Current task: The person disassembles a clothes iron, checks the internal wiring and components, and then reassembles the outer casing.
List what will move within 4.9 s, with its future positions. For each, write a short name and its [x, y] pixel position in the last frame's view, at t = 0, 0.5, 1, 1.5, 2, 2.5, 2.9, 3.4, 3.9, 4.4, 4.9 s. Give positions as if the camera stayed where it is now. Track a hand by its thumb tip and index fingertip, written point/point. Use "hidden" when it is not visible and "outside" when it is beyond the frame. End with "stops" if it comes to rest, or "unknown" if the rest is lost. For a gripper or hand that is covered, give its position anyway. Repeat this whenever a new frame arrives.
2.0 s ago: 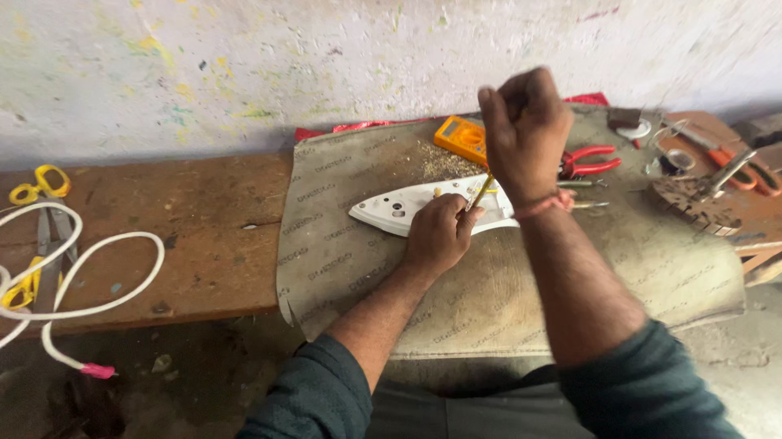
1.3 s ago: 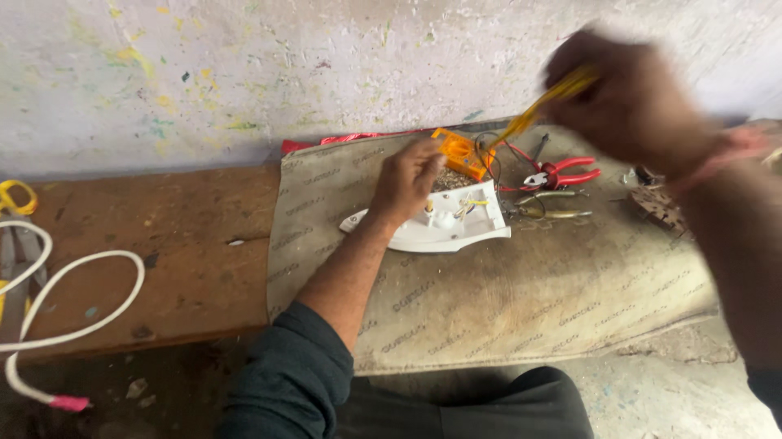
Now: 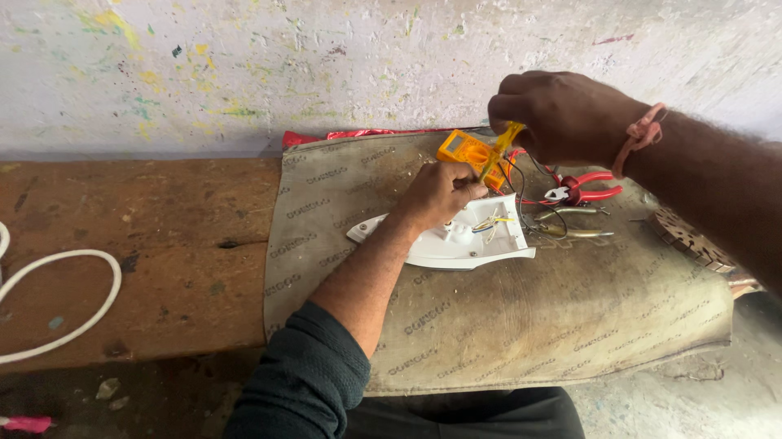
yellow-handled screwdriver: [499, 149] [487, 160] [486, 163] [490, 168] [493, 166] [489, 163] [491, 167] [493, 166] [487, 169] stops
right hand: [513, 138]/[500, 127] [507, 138]/[505, 122] [491, 147]/[498, 129] [522, 149]/[501, 133] [515, 156]/[513, 138] [522, 156]/[528, 148] [515, 160]/[525, 148] [489, 163]/[511, 142] [512, 148]/[504, 135] [502, 154]/[501, 139] [510, 153]/[515, 142]

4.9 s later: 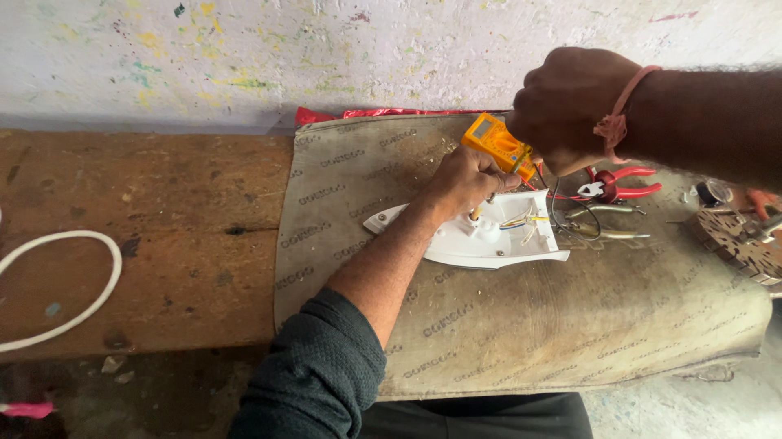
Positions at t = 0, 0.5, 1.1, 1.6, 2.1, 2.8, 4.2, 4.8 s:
yellow-handled screwdriver: [522, 159] [530, 159] [595, 234] [586, 244] [585, 243] [543, 231] [531, 229] [561, 237]
left hand: [518, 182]/[498, 189] [522, 175]/[518, 175] [521, 163]/[510, 175] [522, 166]/[511, 174] [523, 166]/[511, 175] [521, 167]/[509, 177] [519, 164]/[500, 186] [522, 173]/[514, 172]
right hand: [557, 146]/[563, 134] [546, 146]/[562, 141] [634, 245]/[650, 232] [623, 254]/[626, 234] [621, 252]/[624, 236] [603, 243]/[601, 210] [577, 225]/[567, 188] [619, 244]/[585, 206]

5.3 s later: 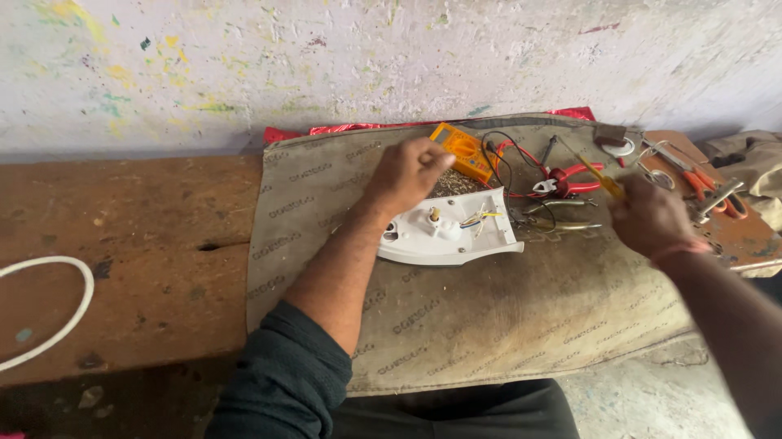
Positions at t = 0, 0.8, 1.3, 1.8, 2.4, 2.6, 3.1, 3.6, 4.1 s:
white clothes iron base: [440, 233] [431, 232] [394, 218] [393, 230] [396, 230] [402, 225] stops
yellow-handled screwdriver: [604, 180] [582, 175] stops
left hand: [451, 159]/[441, 158] [365, 221]/[365, 240] [374, 228]/[346, 203] [397, 237]/[375, 229] [381, 215]/[378, 217] [395, 220]/[397, 219] [390, 249]/[383, 239] [401, 249]/[398, 246] [404, 243]/[398, 238]
right hand: [611, 194]/[615, 182] [494, 260]/[524, 264] [402, 300]/[405, 284] [460, 234]/[464, 223] [441, 255]/[449, 242] [441, 255]/[448, 243] stops

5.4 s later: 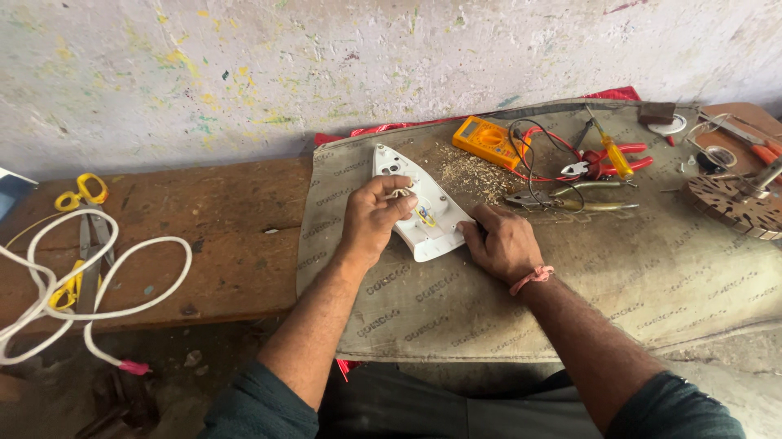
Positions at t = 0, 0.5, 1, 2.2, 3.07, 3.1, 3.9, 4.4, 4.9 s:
left hand: [411, 201]/[408, 184] [410, 196]/[410, 190] [409, 215]/[419, 208] [391, 205]/[402, 202] [398, 212]/[402, 199] [398, 213]/[402, 200] [396, 210]/[402, 202] [396, 212]/[403, 198] [397, 209]/[402, 195]
right hand: [462, 225]/[472, 221] [463, 225]/[473, 220] [462, 222]/[470, 211] [425, 219]/[425, 215] [427, 223]/[427, 221] [428, 223]/[425, 220] [424, 209]/[424, 192] [428, 207]/[423, 202] [431, 214]/[427, 213]

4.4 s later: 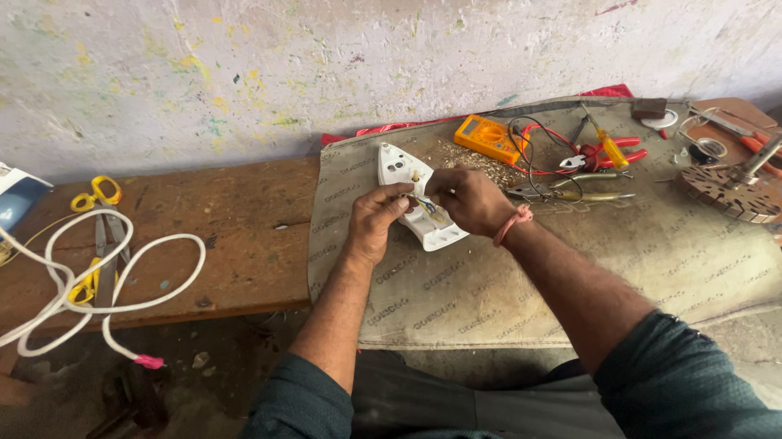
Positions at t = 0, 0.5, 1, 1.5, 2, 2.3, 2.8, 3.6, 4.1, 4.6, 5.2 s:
white clothes iron base: [419, 198] [417, 194] [418, 195] [425, 199] [430, 200] [432, 200] [431, 196] [434, 197] [434, 196] [434, 189] [426, 186]
left hand: [405, 203]/[411, 190] [405, 200]/[410, 187] [404, 197]/[409, 189] [399, 200]/[403, 196] [396, 208]/[384, 187] [423, 215]/[411, 182] [428, 228]/[438, 227] [438, 218]/[432, 209] [451, 215]/[433, 205] [451, 213]/[451, 207] [449, 216]/[452, 211]
right hand: [435, 195]/[431, 191] [439, 201]/[435, 200] [429, 209]/[436, 211] [472, 206]/[475, 199] [471, 221]/[476, 205] [448, 235]/[462, 197] [451, 236]/[461, 207] [454, 238]/[465, 208] [454, 237]/[463, 209] [472, 228]/[475, 204] [481, 219]/[471, 205]

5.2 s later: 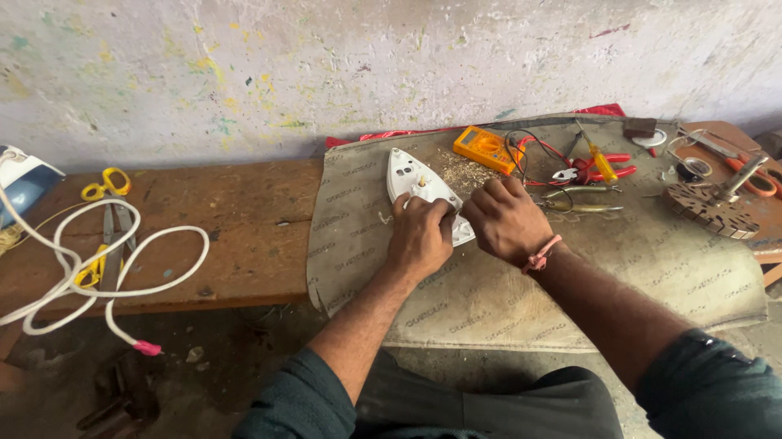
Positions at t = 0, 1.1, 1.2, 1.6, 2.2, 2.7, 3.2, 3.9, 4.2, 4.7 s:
white clothes iron base: [426, 191] [444, 206] [430, 204] stops
orange multimeter: [489, 150] [489, 150] [489, 150] [489, 150] [474, 137] [506, 89] [491, 105] stops
black test probe: [573, 144] [573, 144] [573, 144] [573, 144] [573, 144] [573, 144] [573, 144] [585, 86] [577, 106] [491, 150]
left hand: [447, 219]/[450, 215] [442, 205]/[439, 202] [428, 203]/[428, 199] [376, 223]/[369, 208] [382, 229]/[377, 221] [383, 231]/[377, 227] stops
right hand: [477, 223]/[468, 210] [492, 230]/[498, 219] [501, 229]/[505, 217] [571, 144]/[584, 134] [473, 160]/[483, 127] [493, 106]/[528, 82] [491, 112]/[517, 100] [585, 99]/[585, 89] [572, 129]/[575, 125] [514, 167]/[505, 154]

